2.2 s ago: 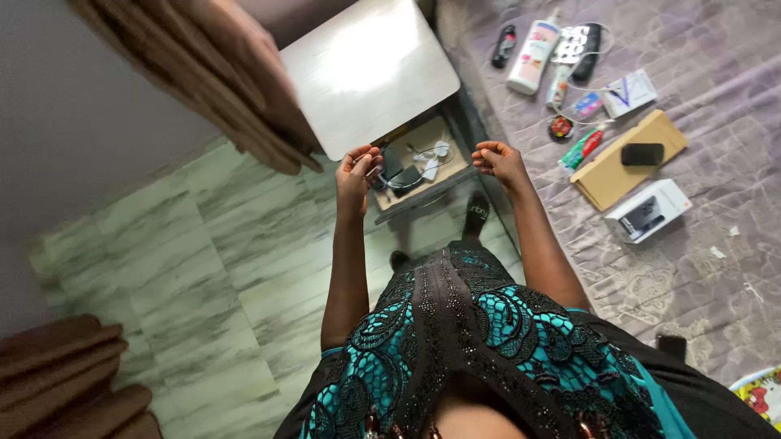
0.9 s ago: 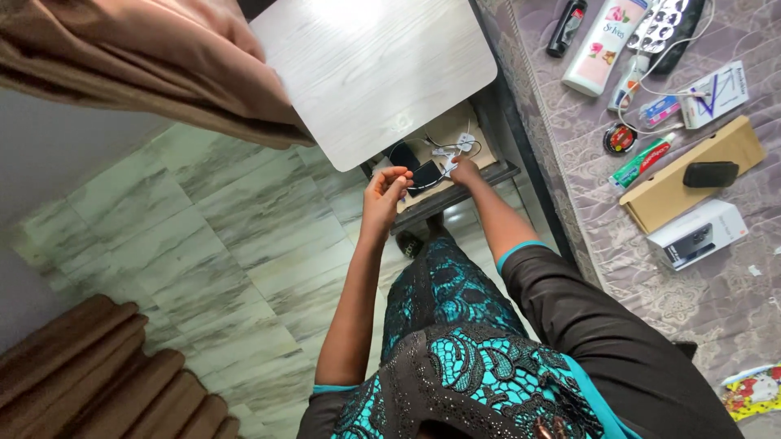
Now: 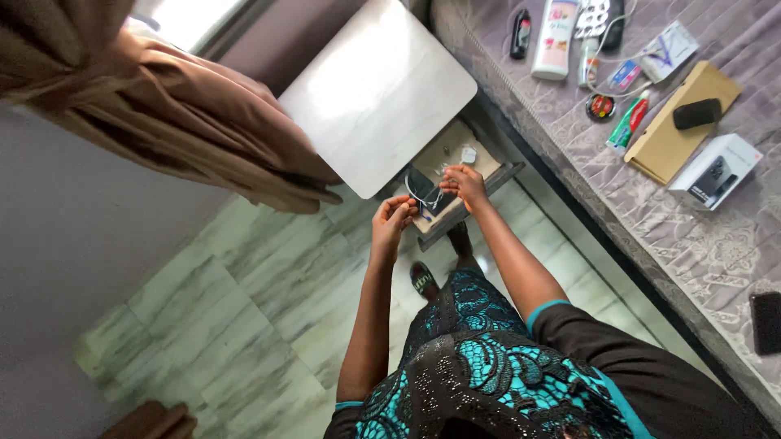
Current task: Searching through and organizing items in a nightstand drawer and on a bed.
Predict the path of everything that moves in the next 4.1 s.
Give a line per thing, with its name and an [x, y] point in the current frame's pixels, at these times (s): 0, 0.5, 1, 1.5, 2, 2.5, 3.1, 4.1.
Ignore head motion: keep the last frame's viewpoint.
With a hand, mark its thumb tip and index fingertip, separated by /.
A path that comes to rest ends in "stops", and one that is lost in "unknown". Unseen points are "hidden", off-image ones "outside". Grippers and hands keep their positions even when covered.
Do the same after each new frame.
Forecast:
white cable: [430, 199] [461, 165] [509, 116] [596, 128] outside outside [773, 75] outside
thin black cable: [447, 178] [469, 158] [488, 135] [523, 93] [568, 56] [628, 54] [752, 80] [706, 115]
left hand: [404, 204]/[406, 198] [441, 229]/[433, 205] [475, 206]/[474, 199] [575, 129]/[581, 129] [676, 43]/[673, 48] outside outside outside
right hand: [450, 169]/[447, 168] [463, 199]/[456, 191] [582, 185]/[592, 149] [676, 190]/[677, 190] outside outside outside outside

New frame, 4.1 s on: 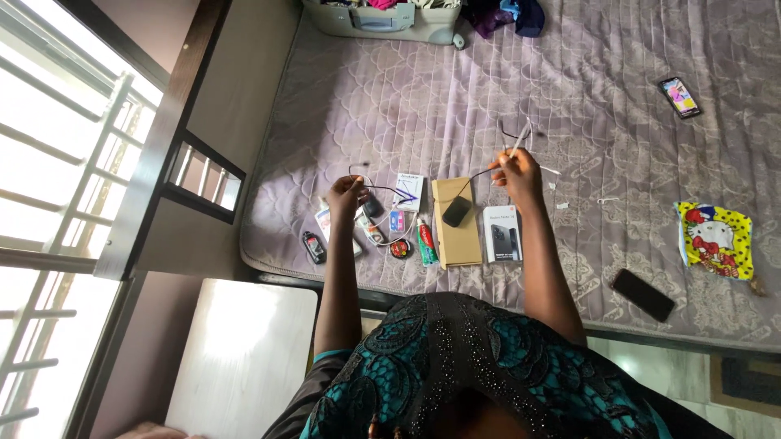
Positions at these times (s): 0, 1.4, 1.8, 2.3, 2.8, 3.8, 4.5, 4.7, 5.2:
white cable: [521, 141] [387, 203] stops
thin black cable: [430, 199] [374, 197] stops
short blue cable: hidden hidden hidden [303, 400] [303, 400] [280, 425] [256, 399] [233, 391] [234, 390]
left hand: [360, 177]/[360, 178] [364, 207]/[368, 202] [282, 301]/[284, 294] outside outside outside outside outside outside/[170, 432]
right hand: [501, 154]/[500, 154] [467, 190]/[460, 186] [391, 232]/[384, 231] [296, 352]/[291, 351] [258, 409]/[257, 407] [260, 436]/[255, 431] [227, 410]/[224, 409] [206, 415]/[201, 413] [209, 437]/outside

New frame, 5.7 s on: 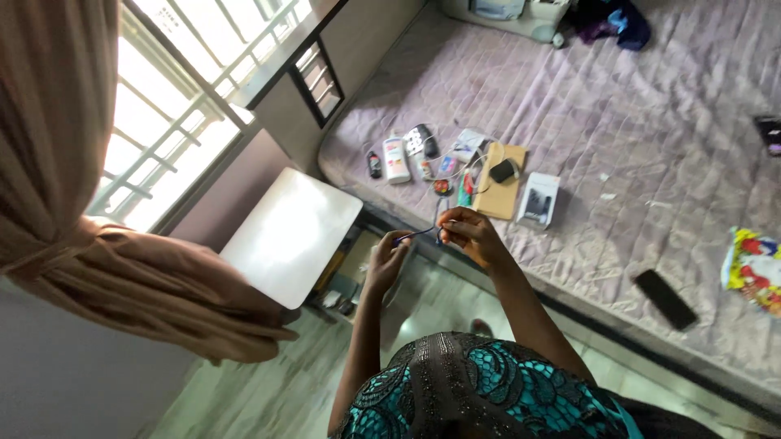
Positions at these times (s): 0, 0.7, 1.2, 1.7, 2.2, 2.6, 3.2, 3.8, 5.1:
short blue cable: [421, 232] [500, 204] [502, 186] [521, 209] [492, 194] stops
left hand: [408, 242]/[411, 234] [505, 189]/[507, 196] [511, 154]/[518, 165] [495, 162]/[495, 165] [501, 155]/[501, 158] [485, 159]/[486, 158] [400, 243]/[403, 240] [256, 380]/[261, 373] [246, 311]/[250, 309]
right hand: [450, 222]/[444, 221] [541, 178]/[535, 166] [522, 153]/[511, 151] [529, 189]/[522, 192] [527, 204]/[521, 205] [544, 194]/[539, 191] [474, 226]/[468, 223] [368, 294]/[363, 292] [319, 305]/[321, 309]

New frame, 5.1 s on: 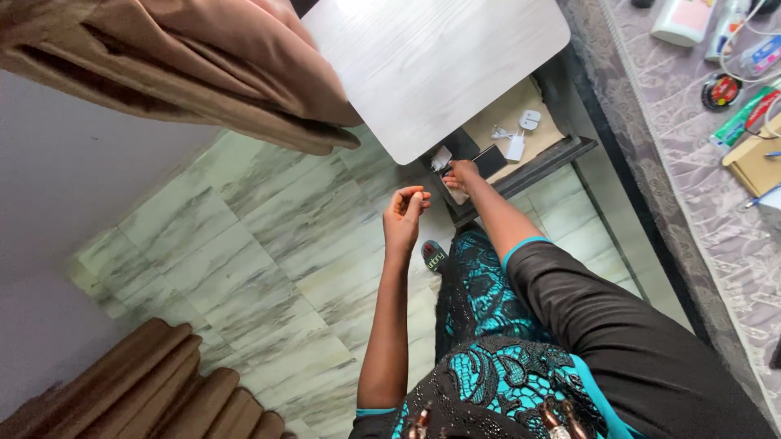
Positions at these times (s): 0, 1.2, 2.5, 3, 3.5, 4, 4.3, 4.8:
white two-pin charger: [441, 159] [454, 201] [511, 225] [510, 127] [442, 94] [428, 134] [414, 181] [571, 240]
rounded square white charger: [530, 119] [530, 119] [530, 119] [530, 119] [494, 126] [496, 109] [525, 123] [625, 160]
left hand: [418, 194]/[421, 190] [403, 267]/[409, 256] [533, 224]/[525, 206] [501, 111]/[518, 99] [429, 79]/[450, 71] [413, 123]/[437, 112] [408, 171]/[435, 158] [575, 221]/[602, 214]
right hand: [449, 162]/[448, 166] [470, 209]/[463, 213] [605, 199]/[601, 192] [511, 127]/[528, 112] [487, 123]/[504, 103] [492, 113]/[508, 101] [542, 138]/[549, 125] [744, 260]/[715, 208]

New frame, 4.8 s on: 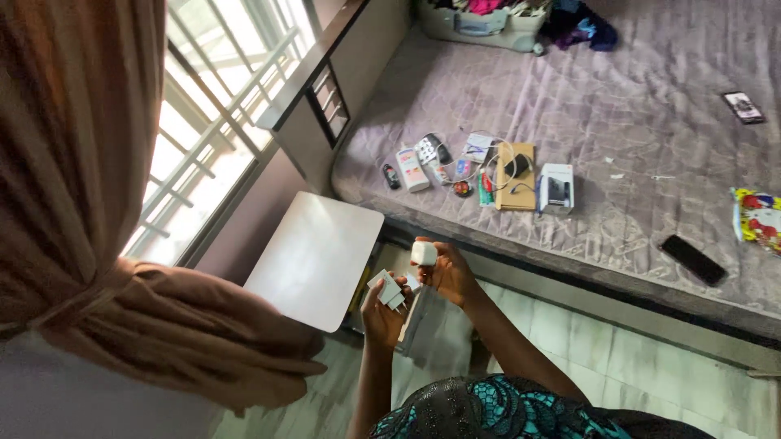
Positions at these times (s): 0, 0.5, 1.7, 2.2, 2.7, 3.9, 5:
white two-pin charger: [388, 290] [532, 236] [572, 189] [567, 168] [580, 191] stops
rounded square white charger: [423, 254] [633, 227] [688, 166] [712, 157] [745, 167] [642, 251] [593, 228]
left hand: [378, 282]/[391, 273] [540, 216]/[554, 217] [600, 181]/[591, 183] [590, 155]/[573, 159] [639, 177]/[638, 178] [548, 250]/[549, 246] [565, 181]/[564, 181]
right hand: [441, 243]/[419, 239] [661, 221]/[621, 220] [718, 155]/[686, 164] [742, 150]/[708, 156] [779, 155]/[740, 165] [661, 239]/[643, 243] [596, 218]/[597, 222]

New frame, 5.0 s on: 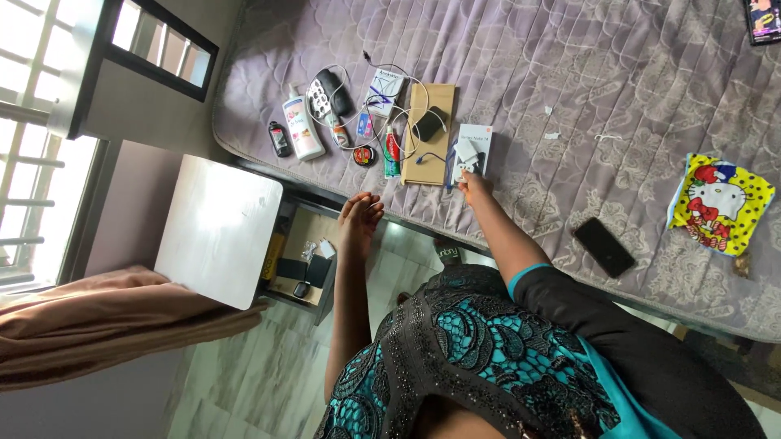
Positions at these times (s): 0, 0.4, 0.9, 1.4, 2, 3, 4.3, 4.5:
rounded square white charger: [461, 176] [468, 168] [436, 146] stops
white rectangular charger: [326, 248] [326, 248] [326, 248] [326, 248] [326, 248] [299, 265] [245, 368] [243, 362]
left hand: [364, 200]/[368, 194] [384, 198]/[388, 193] [325, 254]/[326, 248] [251, 425]/[251, 418] outside/[210, 422] [161, 370]/[173, 353] [203, 402]/[209, 389] [199, 394]/[205, 381]
right hand: [461, 168]/[464, 172] [470, 173]/[472, 170] [429, 184]/[429, 180] [340, 284]/[337, 280] [260, 294]/[258, 287] [275, 289]/[271, 265] [221, 380]/[221, 376] [253, 321]/[254, 315]

